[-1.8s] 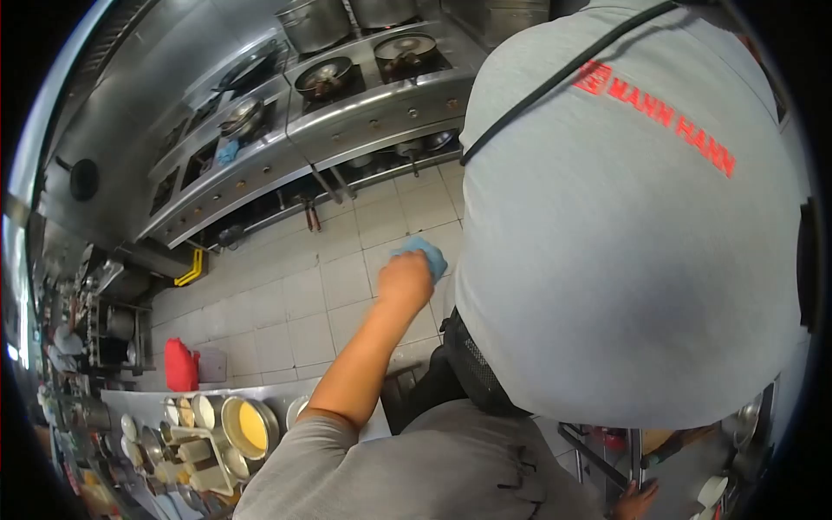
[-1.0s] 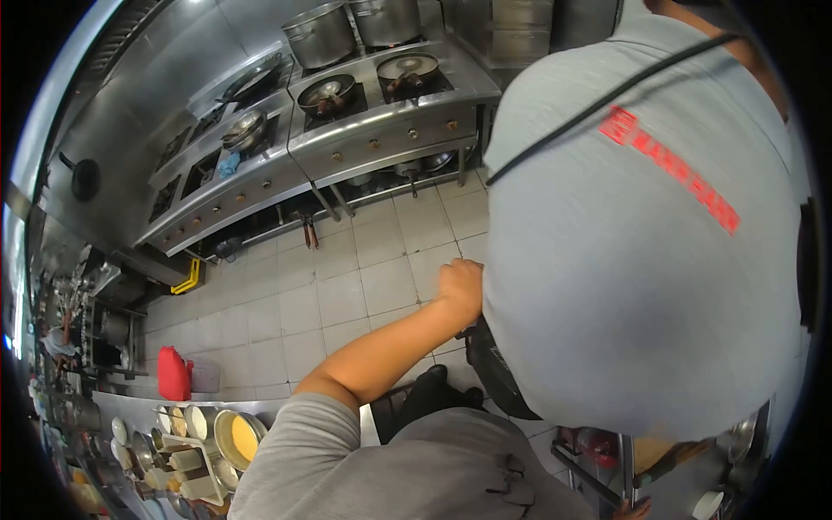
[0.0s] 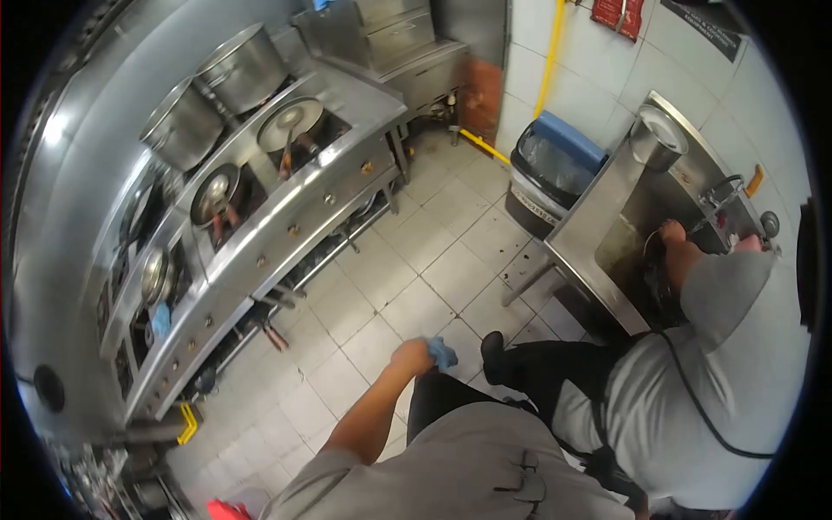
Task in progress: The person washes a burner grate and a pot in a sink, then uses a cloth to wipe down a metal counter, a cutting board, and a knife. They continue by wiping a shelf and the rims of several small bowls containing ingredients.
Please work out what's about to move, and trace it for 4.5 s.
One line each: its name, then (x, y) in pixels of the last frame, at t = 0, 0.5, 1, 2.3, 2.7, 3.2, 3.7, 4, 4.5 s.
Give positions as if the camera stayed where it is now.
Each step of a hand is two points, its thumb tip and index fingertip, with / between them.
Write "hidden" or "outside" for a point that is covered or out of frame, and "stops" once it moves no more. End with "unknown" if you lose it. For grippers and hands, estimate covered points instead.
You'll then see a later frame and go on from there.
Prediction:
blue cloth: (441, 352) (455, 236) (636, 99) (695, 135) (667, 180) (671, 175) (675, 179) stops
left hand: (432, 357)/(423, 352) (454, 234)/(455, 225) (632, 95)/(633, 83) (704, 132)/(703, 133) (667, 184)/(670, 196) (676, 175)/(678, 183) (676, 186)/(675, 200) (698, 157)/(698, 169) (692, 183)/(690, 196)
right hand: (633, 484)/(645, 475) (529, 466)/(532, 469) (475, 389)/(480, 391) (697, 162)/(695, 168) (674, 162)/(679, 172) (670, 153)/(674, 159) (683, 157)/(676, 170) (693, 209)/(684, 207) (705, 183)/(692, 185)

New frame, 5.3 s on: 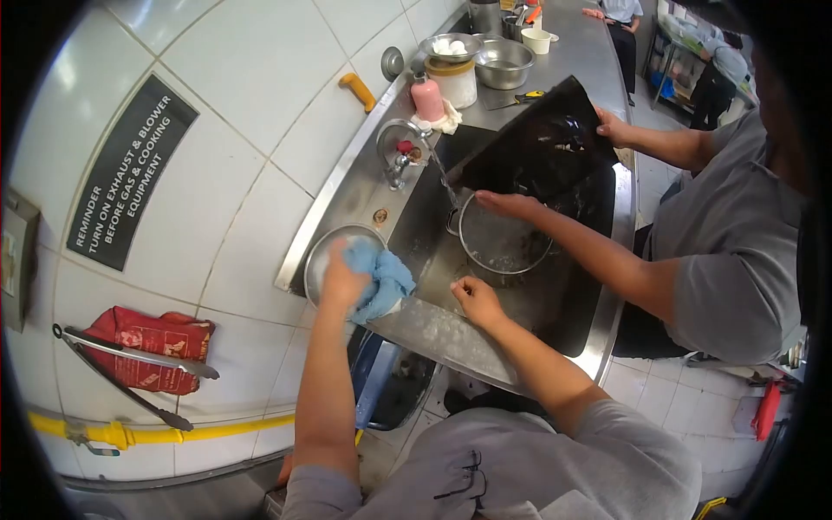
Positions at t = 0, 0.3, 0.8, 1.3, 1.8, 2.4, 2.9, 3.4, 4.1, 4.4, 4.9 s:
blue cloth: (378, 278) (375, 271) (422, 238) (411, 248) (431, 240) (430, 155) (427, 170) (434, 178) (422, 164) (448, 184) (423, 179)
left hand: (363, 272)/(349, 240) (372, 243)/(359, 198) (376, 218)/(378, 205) (410, 233)/(422, 231) (404, 224)/(422, 216) (411, 140)/(418, 140) (417, 161)/(436, 156) (413, 165)/(428, 159) (423, 154)/(438, 153) (437, 143)/(439, 155) (388, 150)/(407, 150)
right hand: (452, 281)/(458, 288) (426, 262)/(424, 247) (439, 198)/(428, 195) (402, 221)/(413, 230) (403, 228)/(418, 235) (433, 158)/(433, 138) (413, 181)/(416, 171) (437, 145)/(451, 149) (415, 158)/(427, 163) (461, 155)/(466, 158) (425, 148)/(422, 152)

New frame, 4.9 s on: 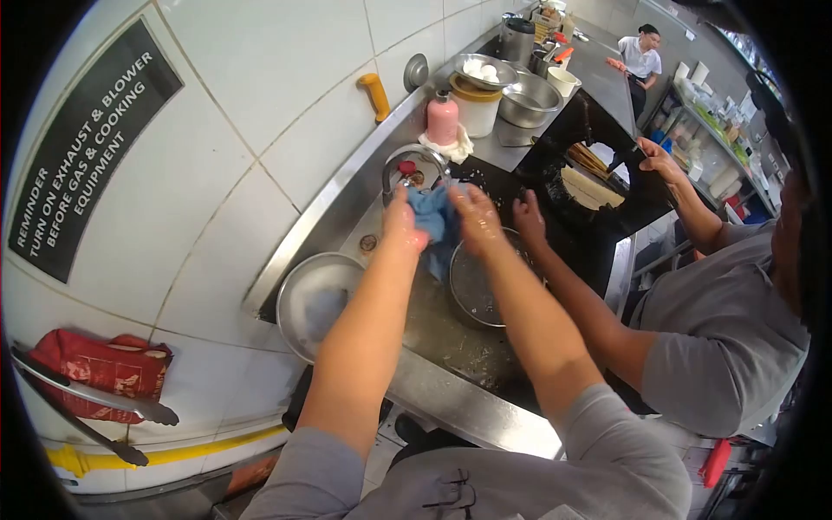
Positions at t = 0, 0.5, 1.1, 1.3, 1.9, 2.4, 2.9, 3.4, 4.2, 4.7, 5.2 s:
blue cloth: (433, 218) (440, 218) (438, 219) (445, 219) (446, 196) (456, 207) (446, 207) (451, 210) (460, 217) (450, 224) (447, 223)
left hand: (398, 175)/(418, 179) (436, 189)/(452, 194) (406, 182)/(418, 178) (432, 214)/(454, 215) (446, 188)/(459, 189) (438, 200)/(434, 207) (438, 181)/(445, 172) (423, 189)/(450, 190) (452, 197)/(452, 193) (418, 179)/(410, 182) (422, 171)/(434, 177)
right hand: (445, 186)/(440, 189) (426, 194)/(429, 202) (441, 237)/(443, 224) (444, 215)/(443, 191) (445, 198)/(450, 183) (462, 196)/(452, 187) (458, 229)/(459, 223) (427, 217)/(437, 215) (465, 195)/(469, 182) (493, 198)/(483, 197) (454, 245)/(450, 224)

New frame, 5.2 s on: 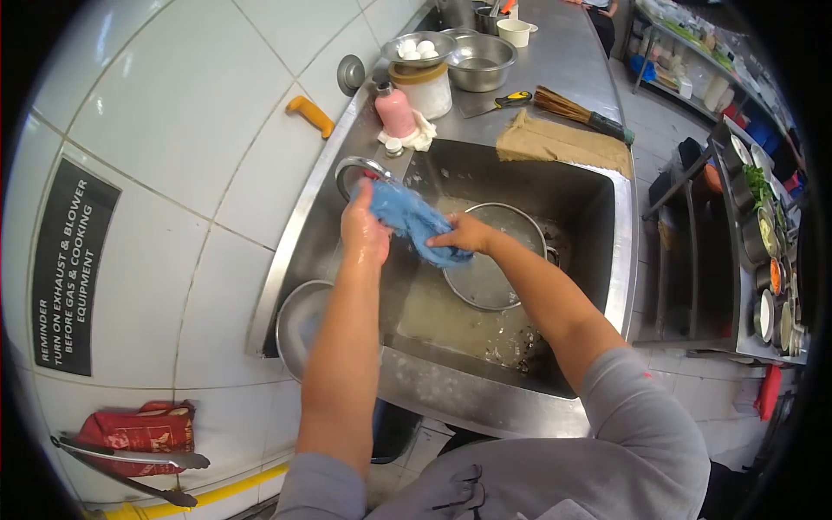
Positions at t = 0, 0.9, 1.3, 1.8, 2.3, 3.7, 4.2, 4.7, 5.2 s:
blue cloth: (413, 221) (405, 225) (397, 229) (412, 208) (424, 227) (415, 231) (416, 215) (419, 221) (451, 237)
left hand: (367, 179)/(385, 179) (413, 196)/(427, 193) (426, 213)/(431, 209) (386, 199)/(410, 193) (391, 207)/(411, 209) (402, 203)/(421, 199) (405, 198)/(421, 199) (411, 190)/(409, 187) (396, 200)/(414, 196)
right hand: (428, 241)/(422, 218) (396, 219)/(403, 203) (391, 220)/(400, 222) (399, 201)/(401, 206) (386, 229)/(391, 237) (397, 240)/(404, 228) (408, 203)/(417, 203) (421, 185)/(410, 182) (388, 213)/(393, 218)

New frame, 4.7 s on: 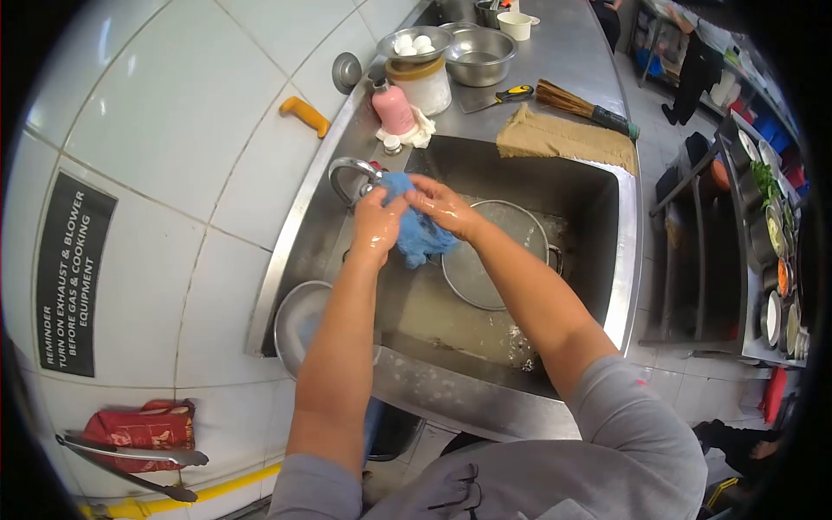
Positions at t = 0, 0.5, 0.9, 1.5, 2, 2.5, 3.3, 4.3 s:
blue cloth: (413, 221) (447, 237) (444, 273) (420, 224) (407, 200) (408, 207) (416, 208) (404, 266)
left hand: (404, 190)/(402, 187) (392, 199)/(411, 195) (400, 208)/(427, 203) (394, 223)/(410, 217) (394, 197)/(414, 193) (393, 189)/(397, 189) (411, 214)/(391, 193) (434, 255)/(423, 249)
right hand: (414, 185)/(405, 181) (380, 214)/(386, 219) (390, 208)/(397, 211) (420, 194)/(416, 187) (388, 213)/(398, 214) (434, 188)/(445, 186) (429, 217)/(437, 181) (415, 230)/(385, 226)

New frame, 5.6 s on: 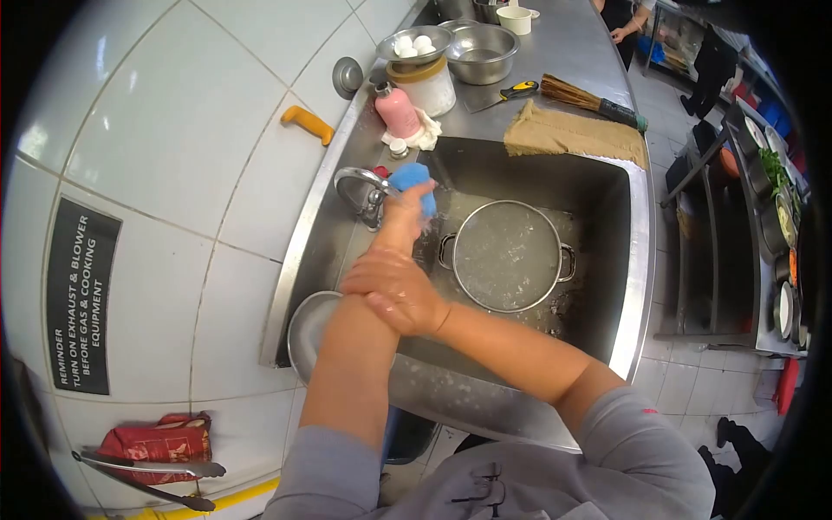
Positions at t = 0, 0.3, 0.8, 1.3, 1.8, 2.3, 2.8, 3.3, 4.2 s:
blue cloth: (413, 186) (407, 183) (422, 223) (405, 197) (454, 208) (681, 337) (639, 412) (508, 464) (635, 336)
left hand: (426, 176)/(417, 176) (393, 168)/(417, 166) (441, 229)/(436, 218) (429, 208)/(412, 197) (470, 236)/(456, 205) (401, 188)/(390, 182) (579, 367)/(577, 328) (510, 471)/(515, 452) (654, 335)/(639, 315)
right hand: (371, 296)/(357, 284) (439, 187)/(431, 173) (411, 214)/(391, 203) (382, 192)/(393, 188) (450, 217)/(449, 181) (686, 335)/(698, 323) (642, 412)/(657, 387) (522, 475)/(499, 487) (707, 390)/(724, 363)

